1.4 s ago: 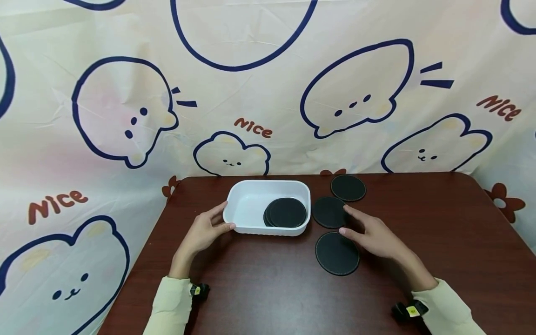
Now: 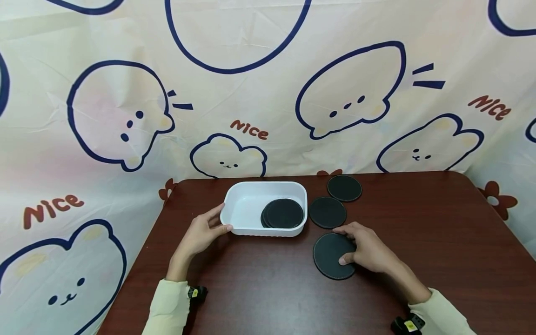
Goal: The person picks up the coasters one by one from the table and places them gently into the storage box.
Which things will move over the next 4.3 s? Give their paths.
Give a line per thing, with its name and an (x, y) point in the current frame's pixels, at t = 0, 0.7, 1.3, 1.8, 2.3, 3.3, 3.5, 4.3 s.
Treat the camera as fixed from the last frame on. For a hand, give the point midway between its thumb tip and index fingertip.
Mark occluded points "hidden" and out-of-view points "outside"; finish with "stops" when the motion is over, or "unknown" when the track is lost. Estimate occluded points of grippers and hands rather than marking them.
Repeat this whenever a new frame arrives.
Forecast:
round black coaster: (335, 256) (339, 256) (340, 246) (342, 235) (348, 222) (362, 195) (361, 192) (346, 186)
right hand: (329, 245) (337, 243) (344, 233) (350, 224) (357, 215) (373, 191) (372, 189) (357, 183)

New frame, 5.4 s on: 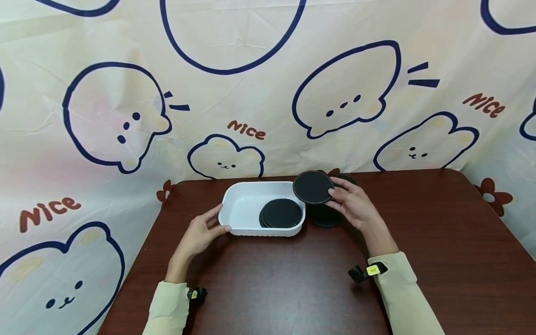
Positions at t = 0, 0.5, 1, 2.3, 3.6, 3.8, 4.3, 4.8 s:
round black coaster: (313, 187) (297, 190) (281, 198) (281, 207) (283, 214) stops
right hand: (324, 184) (308, 186) (291, 192) (284, 195) (310, 197) (315, 196) (332, 191) (343, 184)

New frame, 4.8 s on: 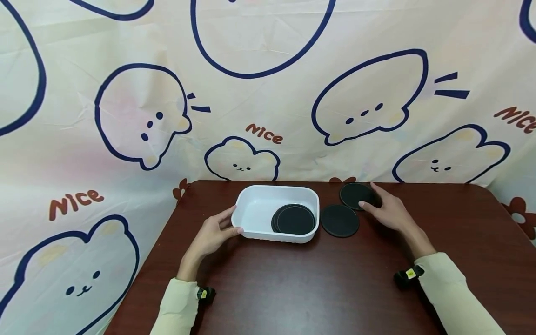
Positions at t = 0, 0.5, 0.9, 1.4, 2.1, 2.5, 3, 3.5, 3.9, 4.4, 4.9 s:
round black coaster: (358, 196) (358, 196) (358, 196) (359, 197) (362, 198) (366, 200) (364, 198) (367, 199) (368, 200) (370, 201) (372, 202)
right hand: (360, 192) (360, 189) (357, 187) (355, 192) (364, 190) (371, 192) (374, 193) (377, 195) (380, 197) (383, 199) (385, 200)

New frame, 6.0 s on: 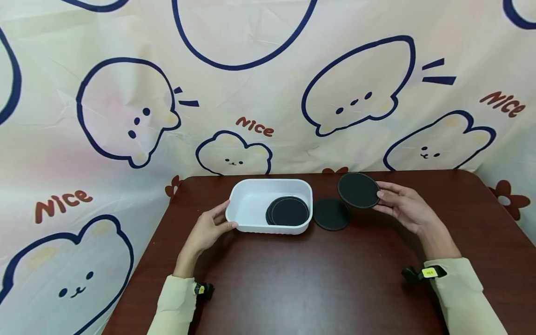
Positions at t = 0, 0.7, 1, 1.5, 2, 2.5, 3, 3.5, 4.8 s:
round black coaster: (358, 190) (352, 190) (346, 192) (333, 194) (320, 193) (308, 193) (296, 193) (285, 194) (284, 203)
right hand: (371, 187) (363, 188) (356, 189) (343, 190) (331, 190) (319, 189) (308, 189) (296, 189) (290, 193)

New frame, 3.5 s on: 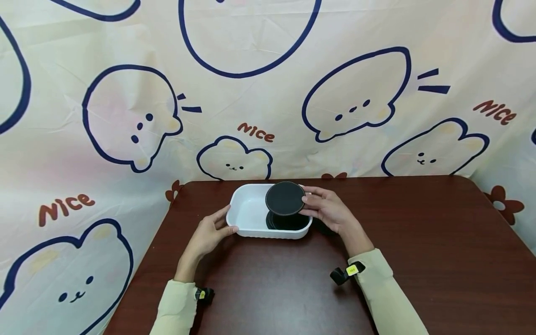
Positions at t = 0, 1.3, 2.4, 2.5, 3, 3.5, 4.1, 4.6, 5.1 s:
round black coaster: (286, 198) (284, 207) (288, 213) stops
right hand: (297, 193) (290, 197) (327, 192) (329, 192) (335, 195) (329, 207) (329, 210) (330, 204) (328, 214)

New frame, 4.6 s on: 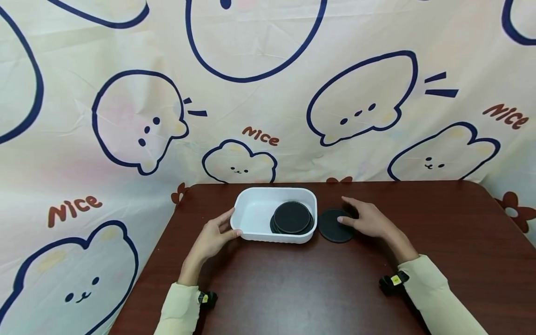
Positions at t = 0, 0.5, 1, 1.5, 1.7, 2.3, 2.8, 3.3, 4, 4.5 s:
round black coaster: (338, 225) (337, 228) (341, 226) (345, 227) (345, 227) (349, 214) (356, 203) (362, 201) (365, 201) (355, 201)
right hand: (334, 208) (332, 218) (339, 213) (345, 215) (346, 213) (356, 204) (365, 196) (372, 195) (376, 196) (366, 196)

